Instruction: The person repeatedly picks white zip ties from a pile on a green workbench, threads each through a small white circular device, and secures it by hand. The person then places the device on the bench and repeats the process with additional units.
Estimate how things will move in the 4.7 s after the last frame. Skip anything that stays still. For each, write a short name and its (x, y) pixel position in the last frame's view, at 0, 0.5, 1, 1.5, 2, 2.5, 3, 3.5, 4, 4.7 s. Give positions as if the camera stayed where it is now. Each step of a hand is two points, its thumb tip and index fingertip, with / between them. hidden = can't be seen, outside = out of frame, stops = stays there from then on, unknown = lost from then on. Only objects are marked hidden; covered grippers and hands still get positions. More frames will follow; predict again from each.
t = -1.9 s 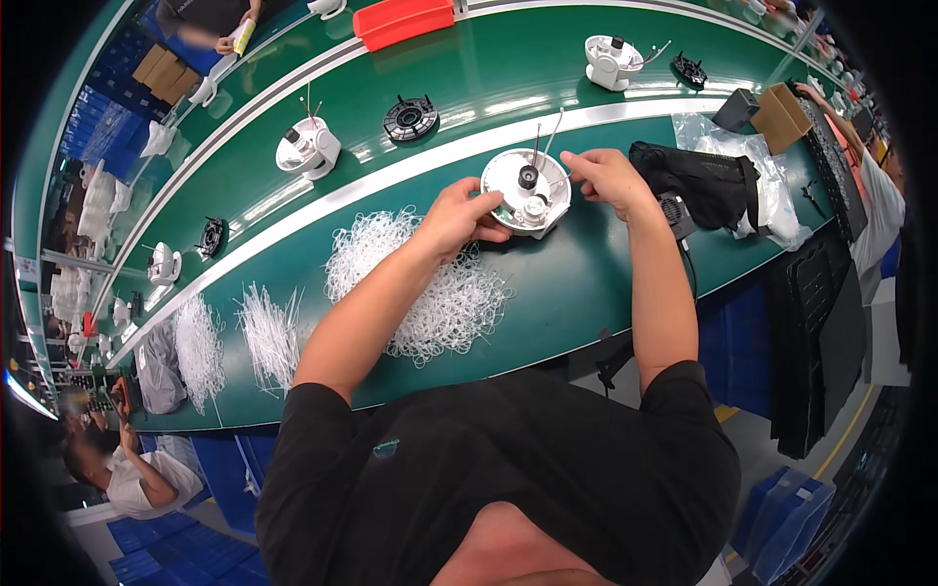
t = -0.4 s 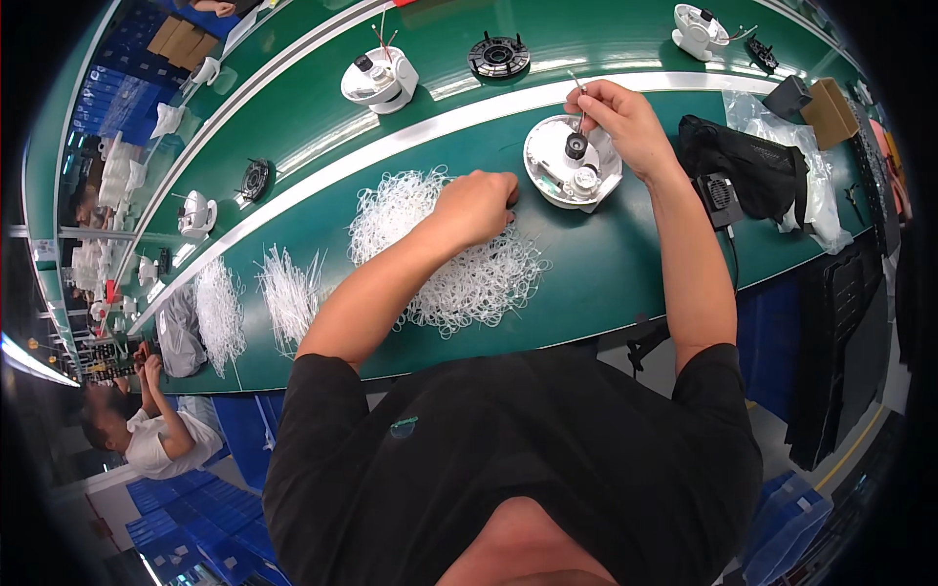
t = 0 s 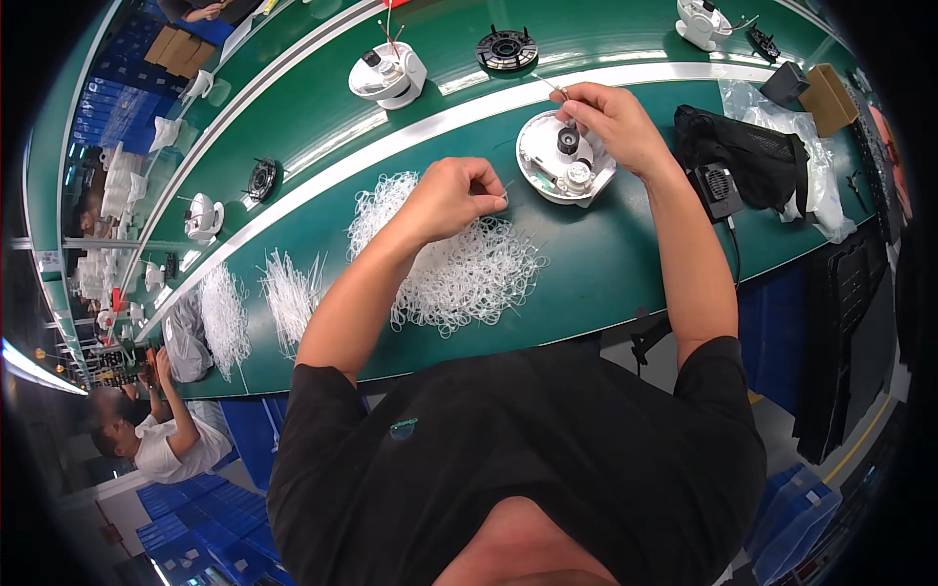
white circular device with wires: (566, 158) (604, 153) (642, 141) (647, 143) (634, 142) (605, 152) (585, 151) (435, 35) (478, 17) (478, 17)
white circular device with wires: (387, 75) (387, 75) (387, 75) (387, 75) (387, 75) (387, 75) (387, 75) (387, 75) (556, 5) (580, 157)
small white tie loop: (503, 195) (504, 127) (534, 94) (548, 110) (551, 123) (551, 123) hidden hidden hidden hidden
left hand: (499, 204)/(493, 198) (501, 133)/(503, 127) (531, 99)/(524, 92) (548, 114)/(542, 113) (549, 133)/(543, 129) (541, 134)/(533, 132) (525, 140)/(526, 151) (390, 58)/(405, 63) (527, 31)/(538, 35) (535, 144)/(535, 157)
right hand: (567, 105)/(555, 101) (559, 108)/(548, 108) (556, 109)/(548, 107) (560, 111)/(549, 104) (575, 91)/(562, 101) (571, 139)/(568, 127) (608, 77)/(589, 80) (587, 100)/(587, 102) (610, 88)/(604, 86) (577, 91)/(571, 92)

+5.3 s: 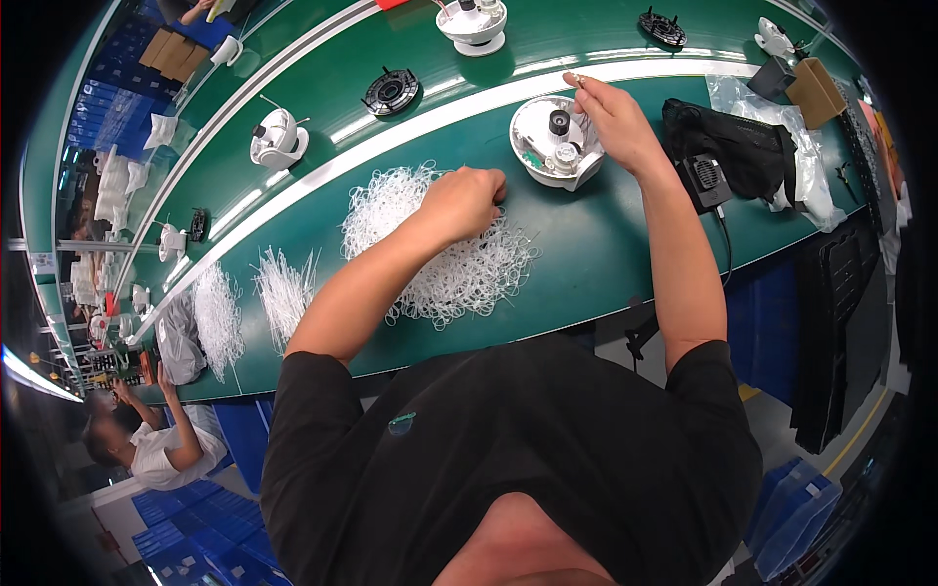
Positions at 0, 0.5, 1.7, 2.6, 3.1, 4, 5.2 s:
white circular device with wires: (557, 142) (571, 132) (602, 122) (578, 131) (537, 128) outside outside
white circular device with wires: (278, 141) (278, 141) (278, 141) (278, 141) (278, 141) (298, 96) (535, 138)
small white tie loop: hidden (499, 165) (538, 100) (539, 106) hidden hidden hidden
left hand: (496, 213)/(492, 198) (492, 171)/(488, 166) (537, 109)/(533, 108) (524, 120)/(521, 116) (332, 82)/(328, 94) (345, 134)/(345, 113) (477, 212)/(472, 201)
right hand: (578, 93)/(565, 80) (564, 100)/(558, 97) (549, 100)/(544, 95) (560, 128)/(558, 117) (574, 120)/(578, 120) (473, 44)/(494, 19) (570, 101)/(555, 94)

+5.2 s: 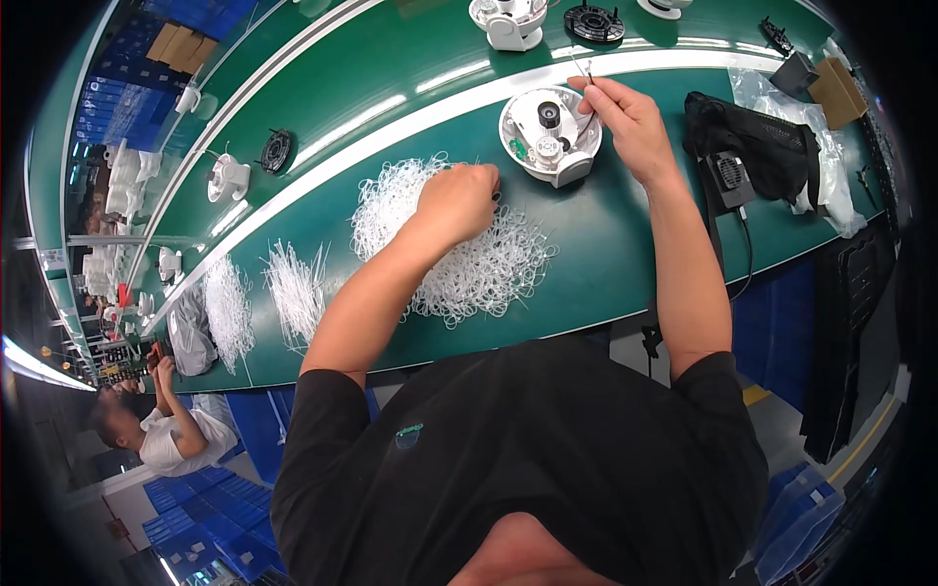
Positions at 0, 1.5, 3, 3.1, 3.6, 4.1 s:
white circular device with wires: (550, 135) (541, 130) (548, 127) (550, 128) (548, 128) (523, 32)
left hand: (491, 206)/(485, 195) (505, 85)/(503, 77) (507, 108)/(509, 102) (507, 106)/(507, 101) (502, 98)/(489, 92) (475, 51)/(484, 59)
right hand: (588, 91)/(571, 84) (536, 94)/(529, 90) (540, 109)/(537, 95) (536, 108)/(532, 95) (548, 106)/(544, 100) (583, 79)/(584, 78)

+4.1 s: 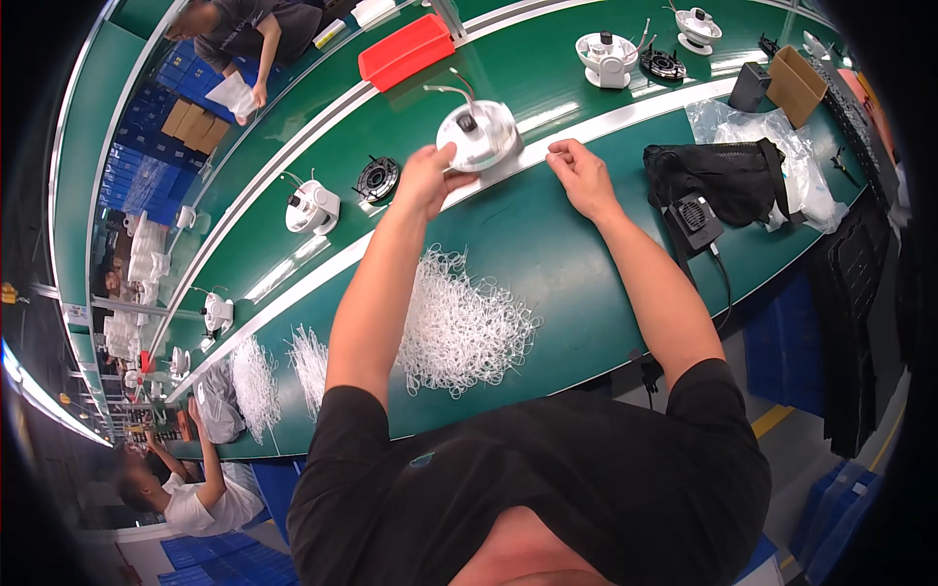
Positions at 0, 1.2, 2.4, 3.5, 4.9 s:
white circular device with wires: (479, 138) (658, 49) stops
white circular device with wires: (311, 208) (311, 208) (354, 166) (494, 240) (507, 233)
small white tie loop: hidden (462, 242) hidden (464, 181) (511, 183)
left hand: (454, 144)/(464, 149) (460, 240)/(455, 240) (361, 174)/(367, 178) (465, 189)/(467, 185) (506, 192)/(505, 188)
right hand: (551, 155)/(554, 152) (550, 167)/(551, 163) (546, 160)/(546, 157) (511, 166)/(509, 175) (521, 152)/(514, 160)

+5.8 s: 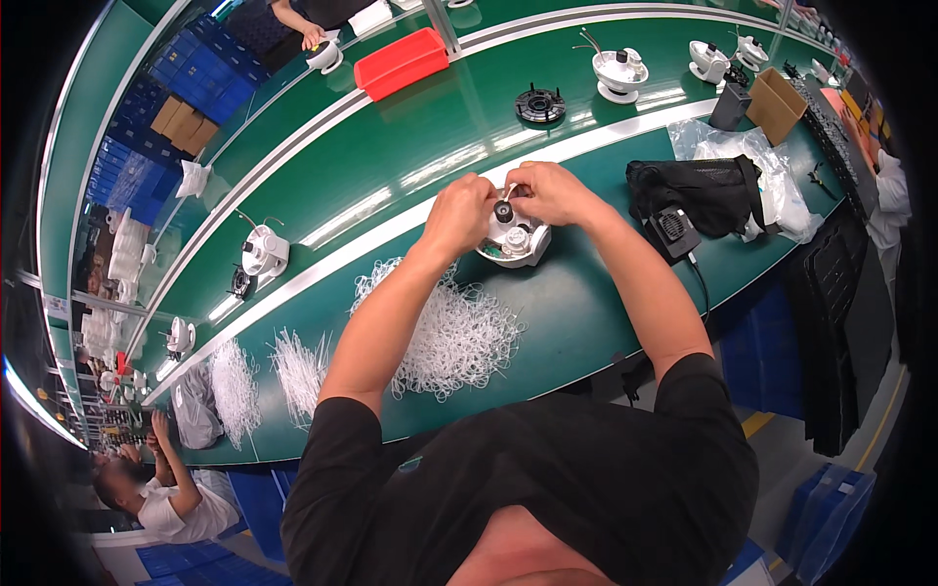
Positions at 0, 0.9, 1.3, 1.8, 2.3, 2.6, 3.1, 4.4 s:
white circular device with wires: (511, 230) (498, 181) (512, 186) (486, 163) (465, 137) stops
small white tie loop: hidden hidden hidden hidden hidden hidden (466, 267) (480, 221)
left hand: (488, 201)/(486, 198) (469, 189)/(466, 187) (481, 199)/(474, 188) (455, 174)/(460, 177) (456, 213)/(446, 210) (447, 270)/(444, 257) (454, 269)/(453, 265) (475, 226)/(475, 227)
right hand: (518, 204)/(512, 194) (527, 168)/(532, 158) (526, 176)/(530, 167) (545, 147)/(546, 145) (539, 173)/(541, 171) (534, 181)/(536, 178) (535, 182)/(537, 178) (487, 224)/(489, 218)

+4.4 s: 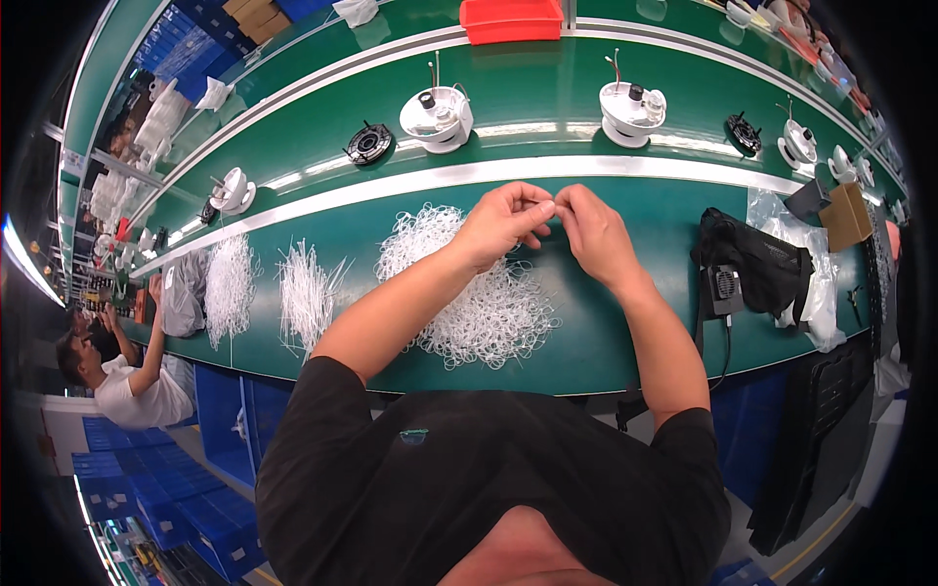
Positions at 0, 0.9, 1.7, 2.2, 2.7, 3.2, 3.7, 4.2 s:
white circular device with wires: (437, 119) (437, 119) (614, 214) (629, 226) stops
small white tie loop: (554, 204) hidden hidden (555, 159) (576, 147) (584, 156) (585, 157) (591, 161)
left hand: (548, 207)/(546, 207) (440, 118)/(444, 132) (552, 199)/(548, 207) (550, 163)/(552, 162) (569, 148)/(567, 136) (579, 159)/(579, 150) (582, 162)/(581, 155) (587, 165)/(583, 160)
right hand: (560, 210)/(564, 205) (585, 184)/(583, 183) (602, 154)/(596, 145) (595, 156)/(587, 150) (596, 161)/(587, 159) stops

